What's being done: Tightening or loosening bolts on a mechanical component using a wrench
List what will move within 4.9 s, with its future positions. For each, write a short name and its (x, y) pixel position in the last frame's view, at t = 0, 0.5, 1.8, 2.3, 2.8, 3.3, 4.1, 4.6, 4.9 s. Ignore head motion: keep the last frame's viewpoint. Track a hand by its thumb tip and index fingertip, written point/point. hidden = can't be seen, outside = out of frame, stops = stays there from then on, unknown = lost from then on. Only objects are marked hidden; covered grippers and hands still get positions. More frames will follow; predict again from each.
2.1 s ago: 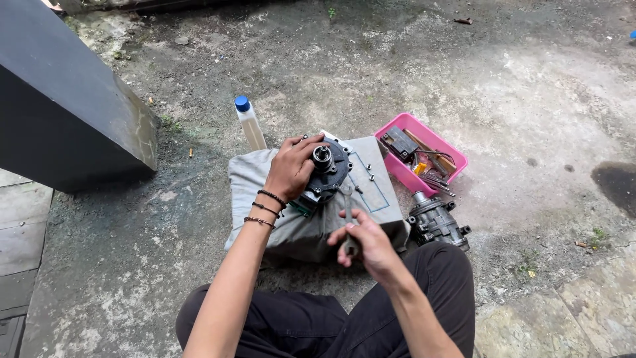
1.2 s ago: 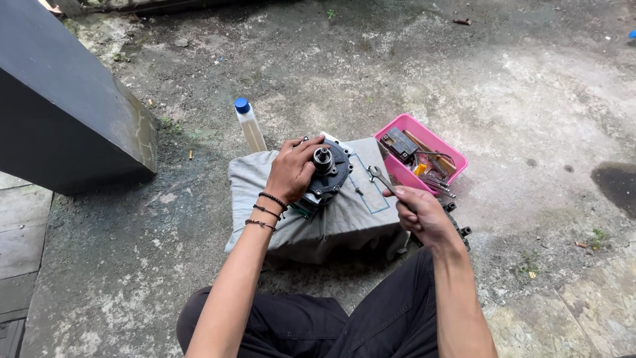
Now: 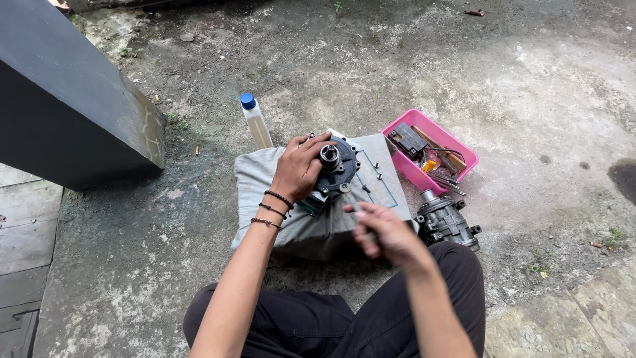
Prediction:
silver open-end wrench: (358, 213) (360, 221) (385, 207) (339, 217) (371, 205) (355, 221) (395, 203) (350, 222) (339, 218)
left hand: (316, 162)/(335, 144) (316, 161)/(336, 144) (317, 159)/(337, 142) (316, 161)/(337, 144) (317, 162)/(336, 145) (317, 161)/(336, 143) (316, 161)/(336, 144) (310, 159)/(326, 138) (298, 158)/(312, 138)
right hand: (363, 208)/(356, 204) (366, 227)/(360, 214) (390, 208)/(378, 201) (339, 222)/(337, 211) (377, 204)/(370, 200) (358, 226)/(353, 213) (390, 194)/(382, 191) (355, 223)/(350, 211) (340, 221)/(337, 211)

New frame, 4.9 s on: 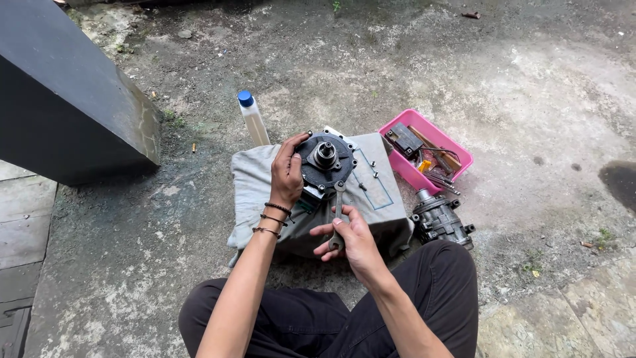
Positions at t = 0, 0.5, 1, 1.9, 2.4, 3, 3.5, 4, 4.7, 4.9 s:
silver open-end wrench: (338, 216) (350, 210) (363, 221) (329, 216) (332, 213) (360, 220) (333, 215) (385, 193) (334, 212) (335, 213)
right hand: (339, 219)/(336, 209) (355, 210)/(351, 202) (367, 225)/(358, 215) (328, 219)/(329, 210) (331, 213)/(331, 205) (365, 223)/(358, 210) (332, 217)/(333, 205) (388, 196)/(380, 191) (334, 215)/(332, 206) (334, 215)/(334, 205)

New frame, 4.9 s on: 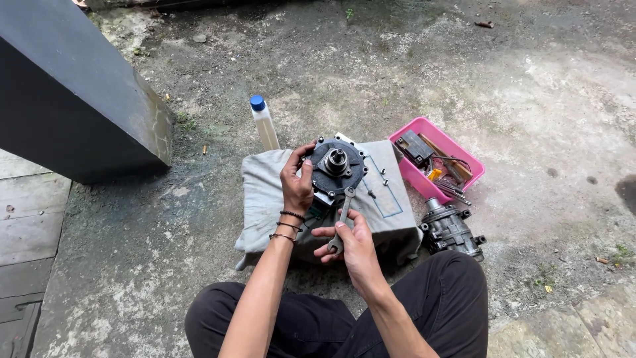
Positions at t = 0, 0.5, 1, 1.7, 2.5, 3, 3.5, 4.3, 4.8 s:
silver open-end wrench: (343, 220) (389, 207) (350, 221) (387, 214) (344, 222) (356, 221) (374, 223) (348, 219) (376, 222)
right hand: (342, 222)/(342, 212) (395, 209)/(385, 201) (351, 224)/(351, 213) (391, 208)/(384, 202) (345, 228)/(348, 216) (360, 220)/(358, 212) (381, 224)/(370, 211) (348, 222)/(347, 210) (384, 225)/(375, 210)

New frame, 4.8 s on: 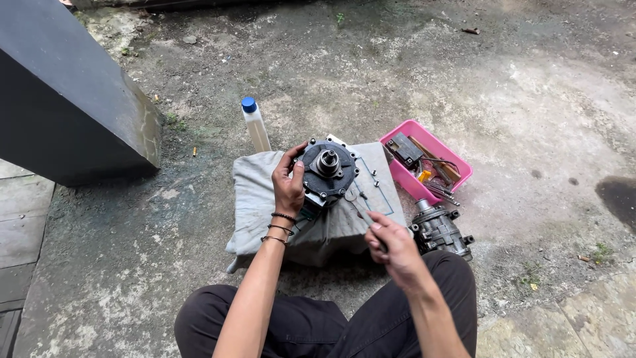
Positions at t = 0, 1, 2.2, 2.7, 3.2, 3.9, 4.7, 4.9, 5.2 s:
silver open-end wrench: (368, 221) (332, 220) (336, 224) (368, 210) (353, 226) (336, 220) (365, 225) (347, 223) (338, 221)
right hand: (376, 224)/(366, 209) (330, 224)/(325, 216) (336, 226)/(337, 215) (375, 210)/(369, 202) (355, 230)/(348, 219) (336, 220)/(336, 212) (369, 231)/(363, 216) (347, 231)/(347, 217) (338, 226)/(339, 213)

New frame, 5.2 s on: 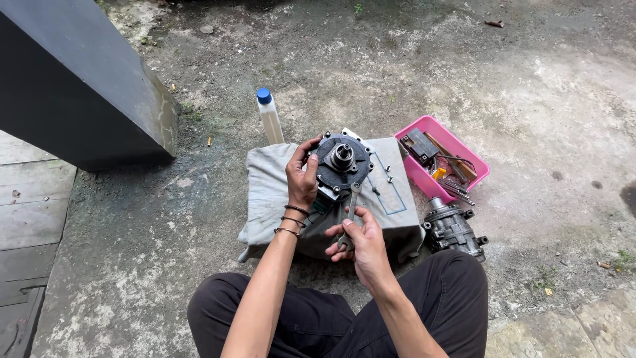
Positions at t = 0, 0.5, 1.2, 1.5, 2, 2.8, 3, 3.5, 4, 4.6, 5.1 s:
silver open-end wrench: (350, 217) (388, 211) (359, 222) (349, 219) (411, 202) (348, 220) (349, 218) (381, 224) (354, 220) (379, 206) (367, 224)
right hand: (349, 221)/(351, 208) (396, 206)/(389, 198) (361, 227)/(362, 216) (349, 223)/(345, 212) (417, 205)/(408, 202) (347, 223)/(348, 213) (349, 219)/(350, 209) (387, 227)/(378, 214) (353, 225)/(355, 219) (388, 205)/(380, 204) (371, 231)/(367, 217)

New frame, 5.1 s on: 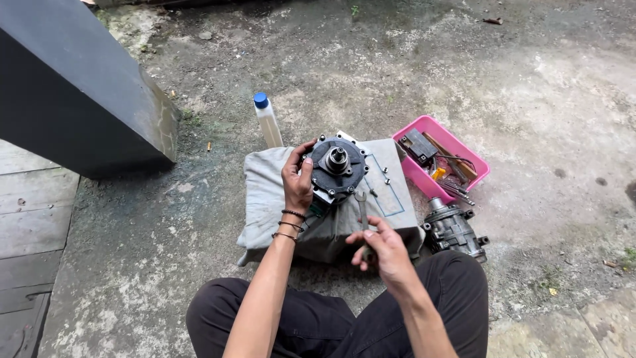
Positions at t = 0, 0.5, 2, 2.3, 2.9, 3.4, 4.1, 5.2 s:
silver open-end wrench: (365, 224) (350, 217) (349, 220) (342, 216) (384, 221) (347, 218) (393, 177) (411, 181)
right hand: (369, 231)/(364, 216) (349, 223)/(350, 211) (348, 224)/(350, 210) (340, 219)/(340, 208) (387, 221)/(383, 206) (346, 225)/(350, 212) (401, 179)/(392, 177) (413, 186)/(406, 183)

